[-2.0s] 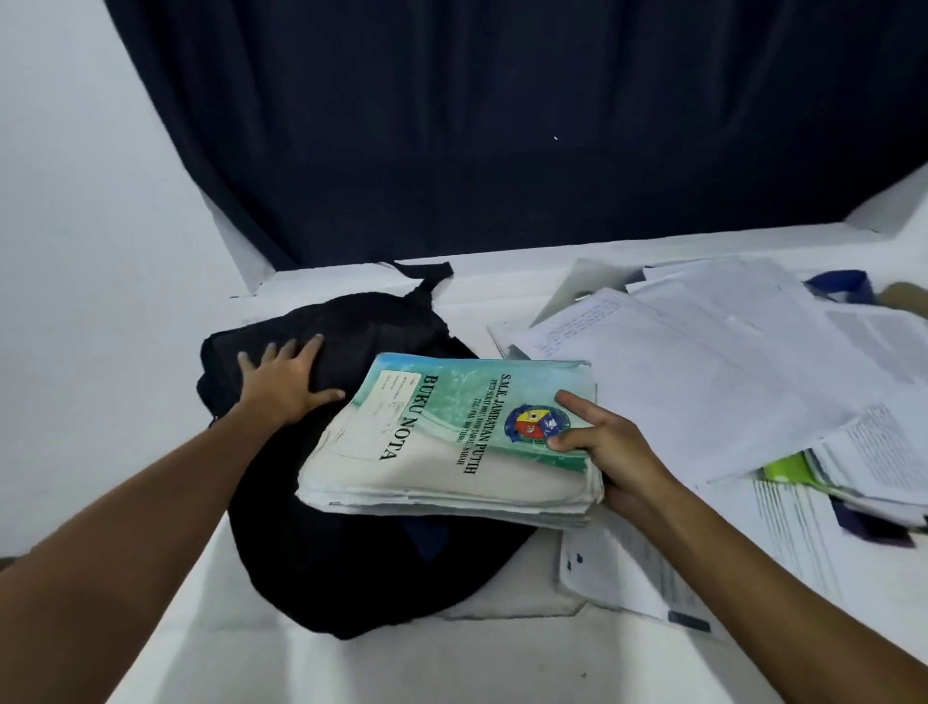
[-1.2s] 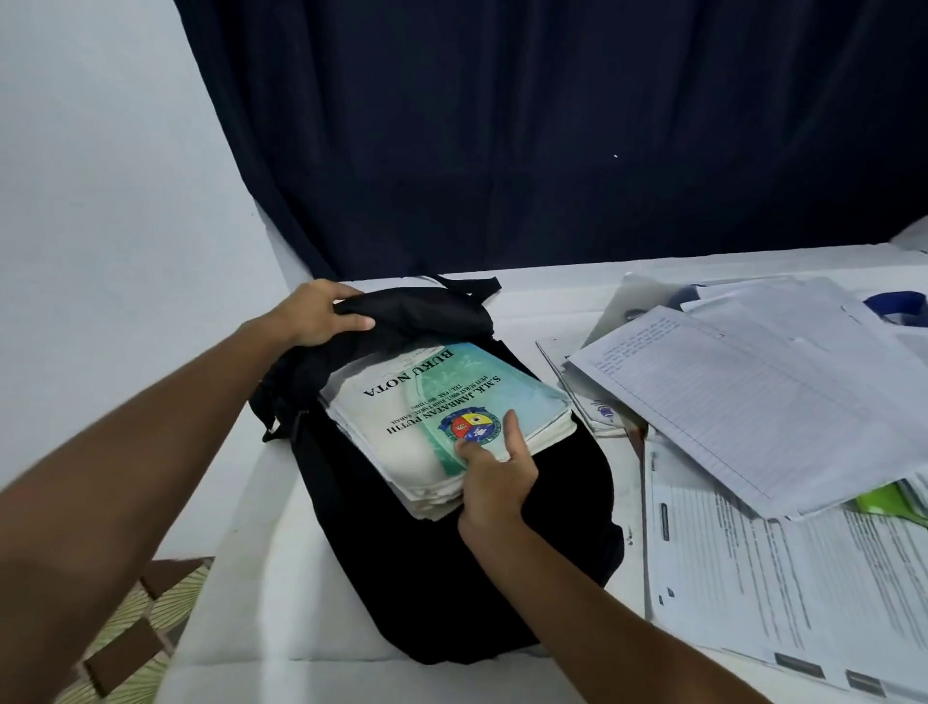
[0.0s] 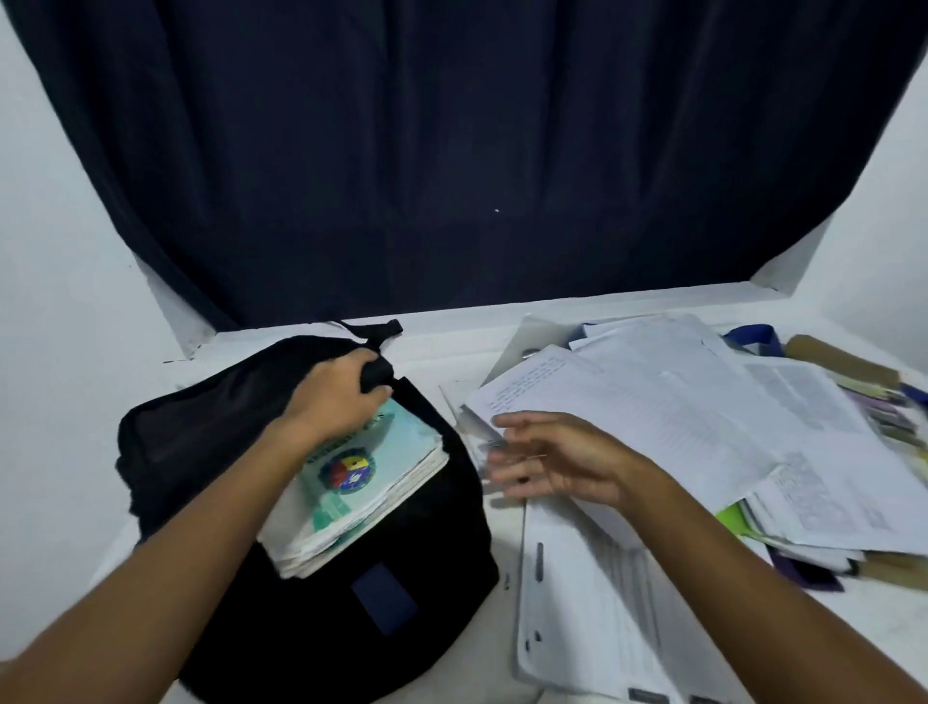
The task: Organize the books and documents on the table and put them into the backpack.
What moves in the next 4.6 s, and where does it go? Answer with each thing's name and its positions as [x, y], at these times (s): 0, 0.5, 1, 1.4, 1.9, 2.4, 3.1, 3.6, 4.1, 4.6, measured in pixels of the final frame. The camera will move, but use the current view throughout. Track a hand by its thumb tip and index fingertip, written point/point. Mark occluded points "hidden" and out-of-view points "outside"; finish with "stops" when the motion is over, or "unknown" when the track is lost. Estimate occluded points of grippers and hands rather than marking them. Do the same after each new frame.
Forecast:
stack of large lined papers with handwriting: [631, 414] [637, 434] [656, 426] [691, 422] [706, 425] [705, 426] [695, 437] [702, 413] [721, 321] [697, 302]
left hand: [388, 389]/[374, 355] [593, 437]/[535, 416] [656, 415]/[576, 396] [676, 399]/[634, 375] [669, 385]/[631, 366] [655, 382]/[609, 362] [647, 377]/[626, 364] [664, 356]/[636, 335] [675, 298]/[634, 270] [624, 293]/[605, 257]
right hand: [507, 442]/[494, 430] [763, 378]/[754, 369] [709, 375]/[711, 358] [733, 354]/[725, 342] [731, 362]/[730, 345] [736, 373]/[729, 344] [738, 383]/[725, 358] [740, 351]/[726, 342] [802, 301]/[744, 292] [758, 283]/[750, 253]

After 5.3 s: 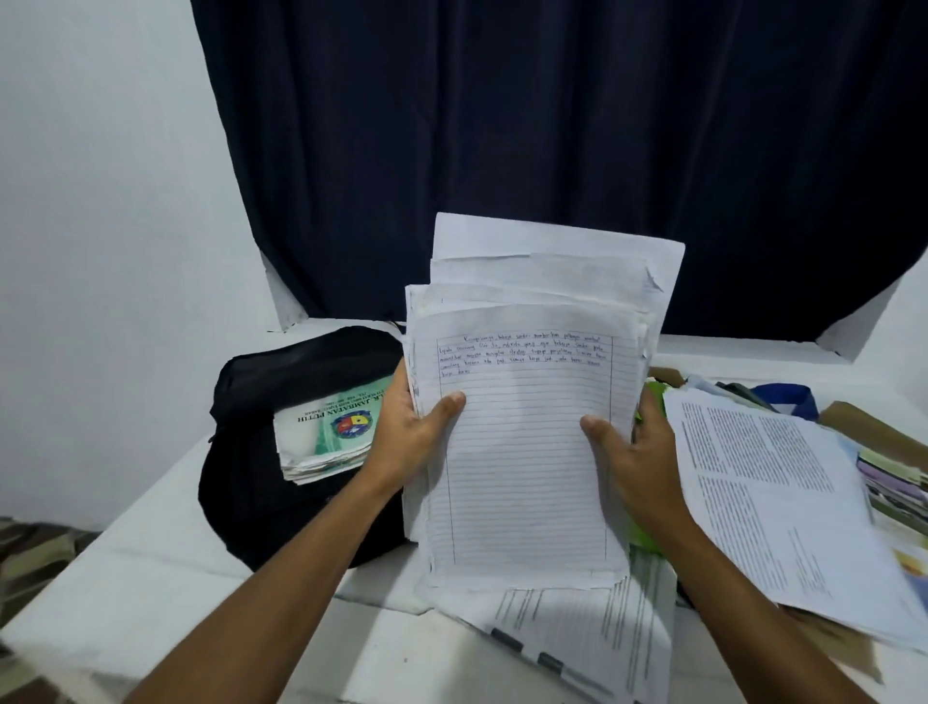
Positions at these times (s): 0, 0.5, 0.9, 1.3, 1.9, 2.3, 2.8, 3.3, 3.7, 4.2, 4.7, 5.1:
stack of large lined papers with handwriting: [525, 428] [522, 457] [535, 424] [540, 455] [535, 460] [536, 456] [543, 453] [736, 487] [760, 502] [786, 499] [777, 484] [762, 497]
left hand: [461, 393]/[442, 355] [459, 471]/[436, 404] [467, 419]/[445, 355] [485, 477]/[437, 404] [484, 474]/[405, 389] [482, 465]/[412, 388] [494, 452]/[443, 379] [677, 456]/[665, 389] [713, 467]/[691, 430] [760, 624]/[756, 518] [726, 567]/[739, 494] [725, 487]/[682, 442]
right hand: [588, 419]/[602, 383] [581, 460]/[587, 421] [595, 429]/[613, 390] [604, 483]/[651, 419] [606, 491]/[686, 422] [606, 483]/[685, 434] [613, 480]/[656, 426] [808, 487]/[814, 427] [819, 501]/[824, 463] [816, 540]/[798, 489] [784, 592]/[752, 513] [810, 464]/[831, 446]

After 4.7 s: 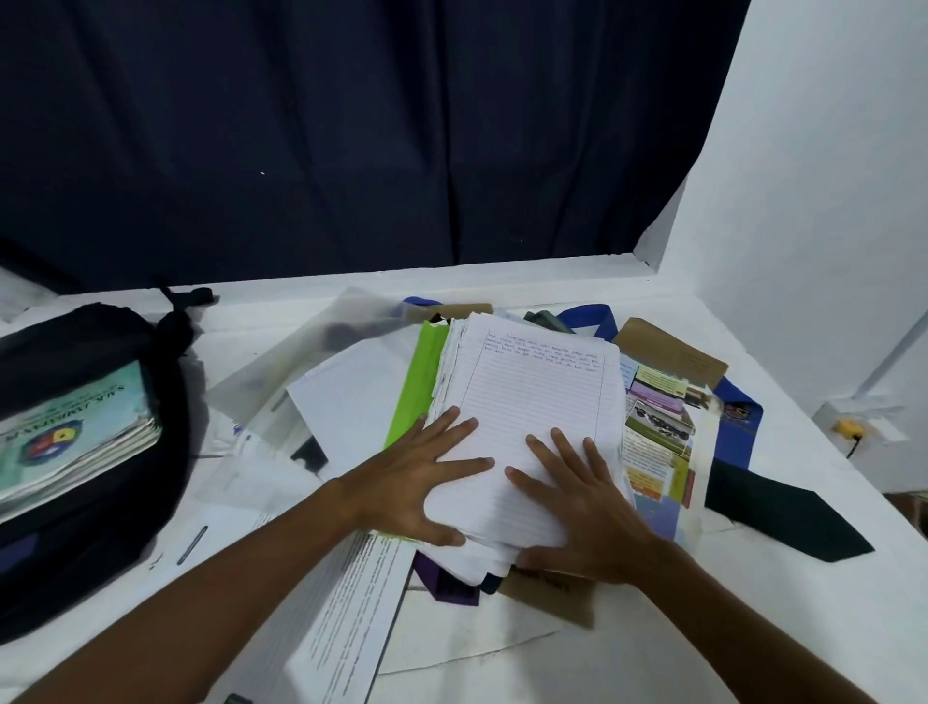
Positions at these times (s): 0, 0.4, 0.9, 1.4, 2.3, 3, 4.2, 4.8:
stack of large lined papers with handwriting: [525, 433] [527, 442] [517, 445] [518, 443] [525, 446] [543, 449] [135, 477] [119, 479]
green folder with clear cover: [416, 399] [416, 399] [411, 426] [404, 425] [510, 446] [528, 449] [110, 475] [98, 478]
left hand: [465, 535]/[491, 450] [483, 442]/[453, 395] [306, 405]/[272, 407] [272, 302]/[288, 321] [465, 403]/[432, 365] [488, 406]/[481, 344] [20, 524]/outside [9, 548]/outside
right hand: [514, 553]/[505, 467] [571, 400]/[602, 374] [554, 414]/[586, 380] [555, 414]/[584, 382] [569, 428]/[619, 393] [589, 427]/[638, 385] [239, 499]/[205, 490] [205, 504]/[181, 457]

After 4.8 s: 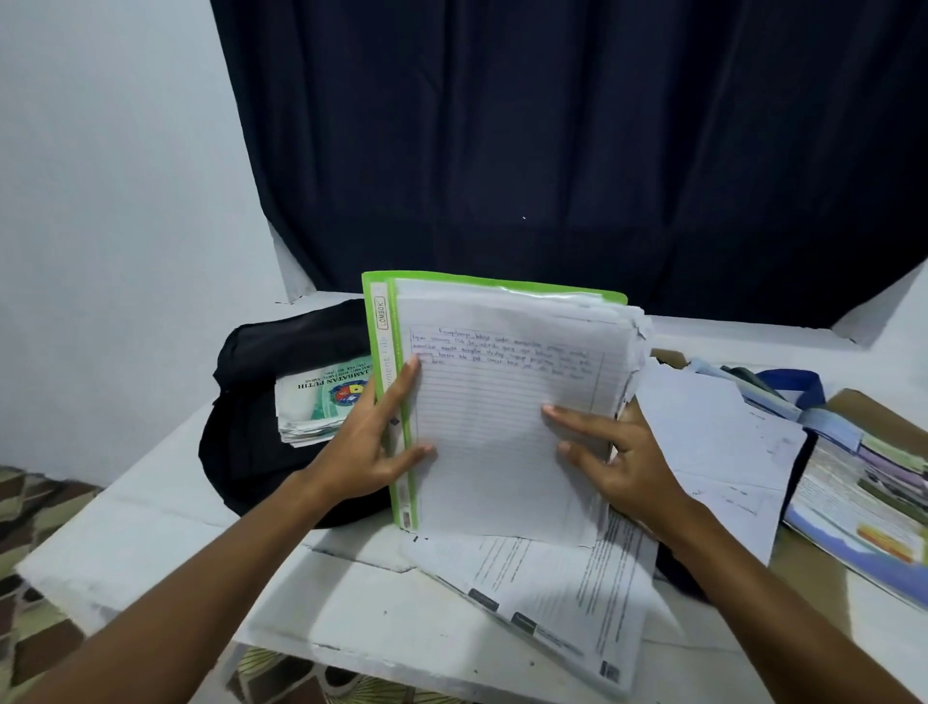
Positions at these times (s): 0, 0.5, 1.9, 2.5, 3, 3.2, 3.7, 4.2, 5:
black backpack: [297, 414] [297, 414] [297, 414] [297, 414] [297, 414] [297, 414] [297, 414] [297, 414] [343, 436]
stack of large lined papers with handwriting: [510, 411] [517, 406] [557, 341] [516, 330] [450, 426] [416, 448] [361, 425] [383, 397] [327, 372]
green folder with clear cover: [499, 406] [503, 404] [550, 336] [508, 324] [447, 419] [414, 442] [360, 420] [384, 394] [338, 371]
left hand: [440, 440]/[417, 350] [447, 447]/[425, 365] [452, 391]/[375, 367] [425, 389]/[390, 349] [346, 433]/[336, 376] [308, 446]/[313, 392] [264, 422]/[261, 398] [312, 368]/[325, 350] [296, 320]/[326, 281]
right hand: [556, 445]/[545, 406] [554, 456]/[549, 401] [564, 356]/[601, 293] [655, 322]/[725, 280] [635, 309]/[589, 301] [525, 387]/[499, 351] [459, 404]/[436, 377] [447, 399]/[447, 370] [324, 385]/[369, 372]

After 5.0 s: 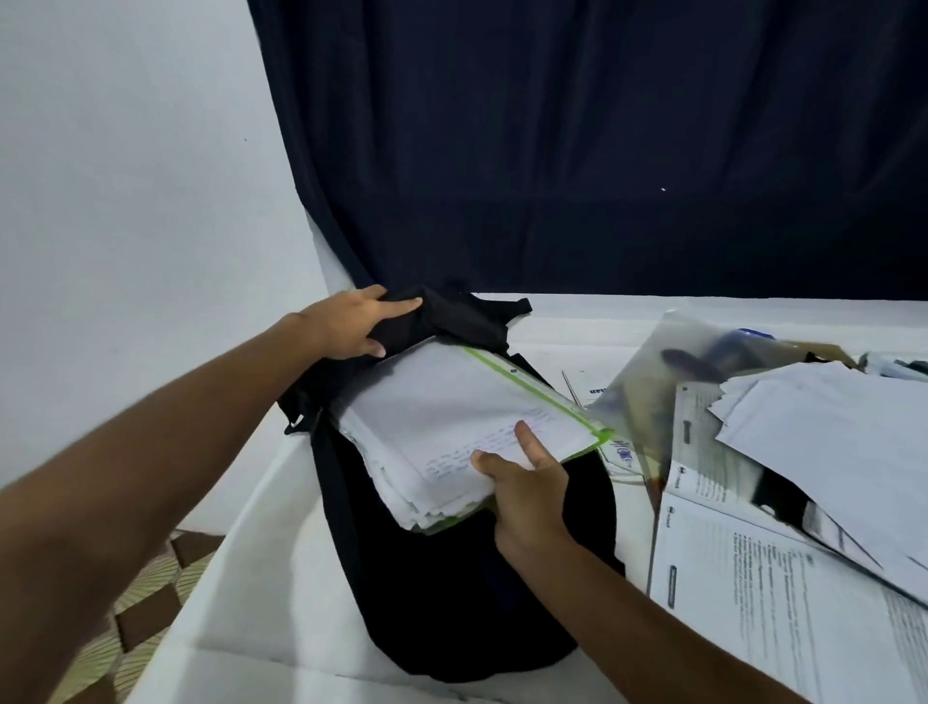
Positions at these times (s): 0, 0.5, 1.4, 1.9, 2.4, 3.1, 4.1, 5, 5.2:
black backpack: [457, 494] [456, 491] [521, 474] stops
stack of large lined papers with handwriting: [457, 428] [443, 414] [476, 430] stops
green folder with clear cover: [471, 425] [457, 411] [496, 434] stops
stack of small lined sheets: [826, 428] [826, 428] [830, 445] [821, 450] [837, 473] [875, 493] [905, 438] [923, 429] [914, 447]
left hand: [383, 350]/[417, 294] [387, 363]/[423, 304] [855, 470]/[783, 414] [883, 470]/[829, 410] [880, 454]/[816, 405] [922, 449]/[849, 381] outside outside outside
right hand: [468, 453]/[510, 421] [433, 436]/[475, 416] outside outside outside outside outside outside outside

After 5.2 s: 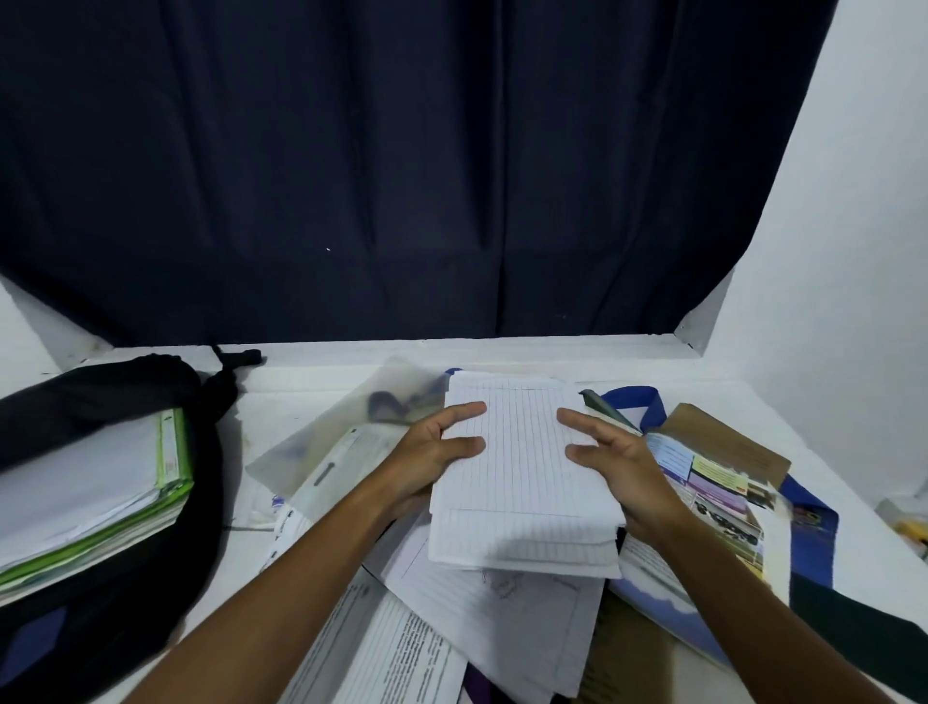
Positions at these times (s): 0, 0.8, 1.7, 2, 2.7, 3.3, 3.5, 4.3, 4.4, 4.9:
stack of small lined sheets: [522, 472] [520, 438] [517, 406] [525, 434] [522, 427] [518, 424] [514, 432] [476, 484] [473, 484] [431, 440]
black folder with translucent cover: [348, 435] [348, 435] [348, 435] [348, 435] [348, 435] [348, 435] [348, 435] [372, 442] [372, 442] [354, 425]
left hand: [485, 448]/[488, 408] [474, 422]/[494, 386] [470, 415]/[482, 392] [474, 455]/[484, 443] [468, 470]/[488, 462] [469, 482]/[489, 473] [460, 480]/[484, 464] [374, 468]/[368, 455] [371, 467]/[370, 453] [362, 430]/[368, 439]
right hand: [566, 448]/[557, 412] [575, 429]/[567, 400] [566, 431]/[555, 410] [568, 465]/[555, 452] [563, 472]/[547, 456] [559, 480]/[544, 458] [554, 477]/[546, 432] [523, 505]/[508, 462] [518, 501]/[503, 459] [462, 461]/[472, 432]

